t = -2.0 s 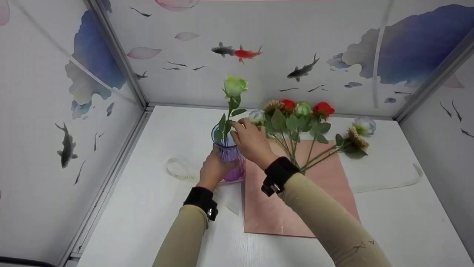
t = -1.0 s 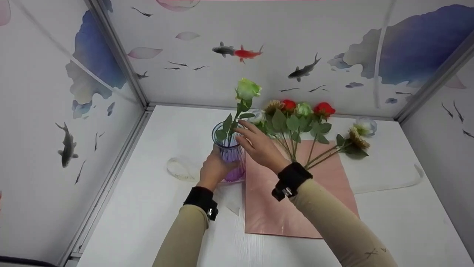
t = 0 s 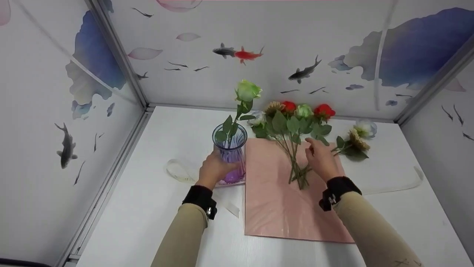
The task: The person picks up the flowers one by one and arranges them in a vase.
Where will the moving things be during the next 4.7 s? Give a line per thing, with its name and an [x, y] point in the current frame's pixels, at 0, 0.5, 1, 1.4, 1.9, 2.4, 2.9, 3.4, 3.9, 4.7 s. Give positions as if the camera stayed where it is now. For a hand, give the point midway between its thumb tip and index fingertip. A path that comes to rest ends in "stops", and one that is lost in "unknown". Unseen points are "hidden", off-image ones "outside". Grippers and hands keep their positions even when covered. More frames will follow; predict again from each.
yellow sunflower: [340, 151] [340, 151] [340, 151] [340, 152] [343, 160] [346, 166] [352, 170] [354, 181] [354, 185] [355, 185]
right hand: [308, 145] [329, 157] [329, 162] [326, 164] [326, 169] [329, 176] [330, 175] [329, 181] [331, 180] [347, 183]

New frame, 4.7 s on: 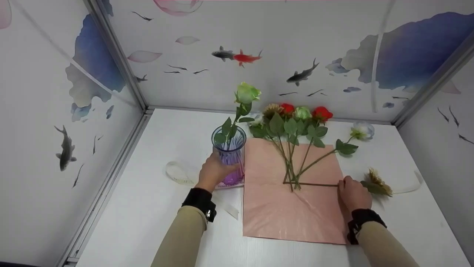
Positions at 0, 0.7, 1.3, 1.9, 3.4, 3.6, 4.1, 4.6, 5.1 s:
yellow sunflower: [353, 186] [357, 184] [358, 180] [361, 182] [366, 187] [368, 181] [373, 164] [375, 152] [356, 138]
right hand: [346, 185] [352, 182] [354, 177] [358, 181] [359, 186] [359, 180] [363, 164] [364, 154] [350, 140]

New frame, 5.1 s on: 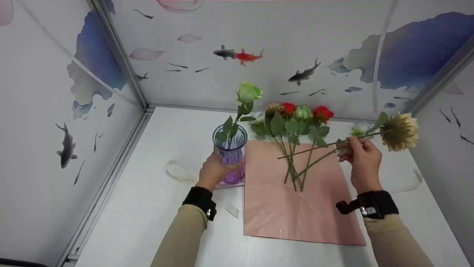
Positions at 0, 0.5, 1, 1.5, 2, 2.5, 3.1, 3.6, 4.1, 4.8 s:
yellow sunflower: [358, 138] [349, 120] [340, 107] [316, 104] [289, 112] [274, 121] [265, 123] [264, 123] [258, 121] [252, 125]
right hand: [351, 140] [342, 123] [329, 111] [305, 112] [277, 122] [262, 131] [253, 136] [252, 137] [250, 133] [264, 139]

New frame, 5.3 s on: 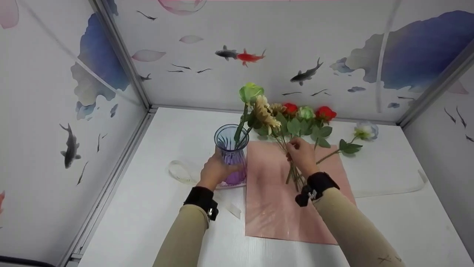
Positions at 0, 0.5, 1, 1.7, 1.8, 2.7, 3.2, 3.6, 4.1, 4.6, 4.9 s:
pale blue-white rose: [343, 148] [343, 148] [343, 148] [342, 147] [343, 147] [344, 151] [344, 153] [348, 158] [356, 165] [358, 167] [357, 176]
right hand: [290, 145] [312, 155] [322, 162] stops

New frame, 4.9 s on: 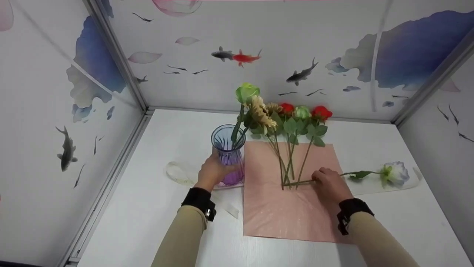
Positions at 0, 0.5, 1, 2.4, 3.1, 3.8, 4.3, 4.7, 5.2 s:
pale blue-white rose: [352, 174] [352, 182] [359, 195] [359, 191] [359, 179] [365, 173] [363, 175] [364, 175] [372, 167]
right hand: [316, 180] [321, 180] [342, 178] [348, 190] [350, 179] [354, 175] [361, 178] [360, 177] [362, 167]

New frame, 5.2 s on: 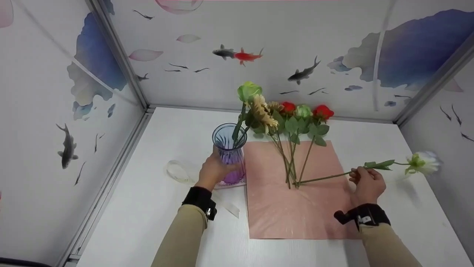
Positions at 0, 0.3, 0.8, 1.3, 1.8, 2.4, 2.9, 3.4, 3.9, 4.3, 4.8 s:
pale blue-white rose: [374, 167] [380, 161] [384, 155] [377, 143] [360, 136] [353, 132] [347, 128] [337, 126] [320, 124] [307, 123] [294, 119]
right hand: [363, 167] [370, 161] [375, 153] [364, 144] [348, 137] [341, 133] [332, 131] [316, 131] [297, 132] [281, 134] [269, 134]

